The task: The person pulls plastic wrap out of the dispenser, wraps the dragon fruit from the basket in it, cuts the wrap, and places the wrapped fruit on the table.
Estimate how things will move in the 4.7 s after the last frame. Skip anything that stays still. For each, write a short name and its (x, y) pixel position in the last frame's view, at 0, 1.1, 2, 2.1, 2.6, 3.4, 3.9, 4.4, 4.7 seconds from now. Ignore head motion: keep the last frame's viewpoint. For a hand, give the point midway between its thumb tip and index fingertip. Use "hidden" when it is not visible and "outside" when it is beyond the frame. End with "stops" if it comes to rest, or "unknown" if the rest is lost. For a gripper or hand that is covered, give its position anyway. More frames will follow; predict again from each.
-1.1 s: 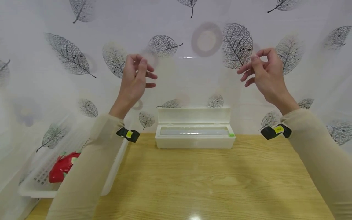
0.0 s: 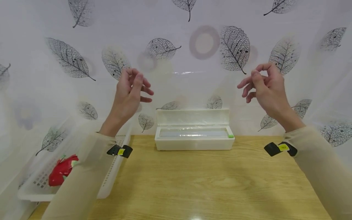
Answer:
clear plastic wrap sheet: (195, 102) (196, 110) (195, 119) (195, 120) (196, 127) (196, 139) (197, 145) (197, 152) (197, 155)
left hand: (142, 75) (147, 86) (150, 99) (150, 101) (152, 112) (153, 129) (155, 135) (157, 144) (157, 149)
right hand: (253, 72) (248, 83) (244, 98) (243, 100) (242, 111) (244, 126) (245, 134) (246, 143) (247, 150)

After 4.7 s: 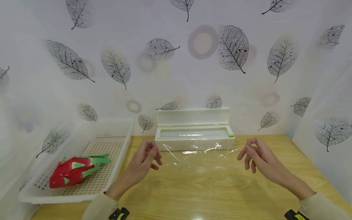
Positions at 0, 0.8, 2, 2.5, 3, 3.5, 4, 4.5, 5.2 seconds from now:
clear plastic wrap sheet: (197, 155) (197, 163) (198, 169) (198, 173) (198, 175) stops
left hand: (157, 149) (163, 168) (158, 183) (158, 204) (157, 212) (160, 212) (156, 211) (160, 195) (166, 189)
right hand: (247, 149) (245, 169) (248, 188) (249, 207) (248, 216) (246, 215) (250, 218) (242, 190) (222, 190)

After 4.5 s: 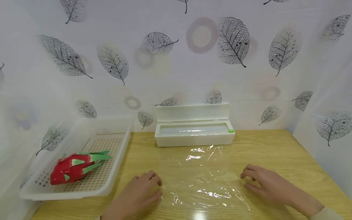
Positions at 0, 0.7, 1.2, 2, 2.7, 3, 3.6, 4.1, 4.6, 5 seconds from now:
left hand: (160, 191) (165, 185) (165, 188) (161, 200) (149, 202) (157, 194) (166, 180) (163, 168) (146, 149) (127, 141)
right hand: (242, 186) (222, 185) (221, 187) stops

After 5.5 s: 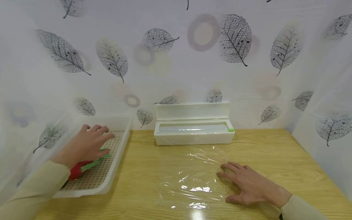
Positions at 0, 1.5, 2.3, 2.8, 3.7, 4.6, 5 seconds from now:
red and green dragon fruit: (74, 166) (80, 160) (89, 154) (94, 146) (95, 145) (95, 139) (94, 136)
left hand: (111, 145) (88, 156) (97, 152) (100, 146) (102, 147) (103, 141) (101, 138)

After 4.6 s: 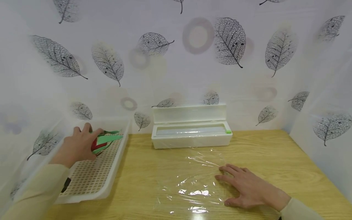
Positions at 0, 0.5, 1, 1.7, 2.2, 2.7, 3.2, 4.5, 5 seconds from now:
red and green dragon fruit: (91, 142) (90, 140) (89, 140) (92, 139) (94, 139) (97, 138) (101, 137) (114, 137) (120, 139)
left hand: (100, 144) (97, 142) (97, 141) (99, 140) (101, 141) (104, 140) (107, 138) (120, 138) (126, 140)

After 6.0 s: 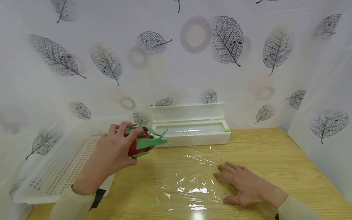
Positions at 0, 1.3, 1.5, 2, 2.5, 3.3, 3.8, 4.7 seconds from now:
red and green dragon fruit: (132, 143) (156, 152) (159, 153) (167, 156) (174, 155) (187, 158) (191, 160) (191, 161)
left hand: (139, 145) (163, 155) (167, 156) (173, 158) (180, 157) (193, 160) (195, 164) (195, 162)

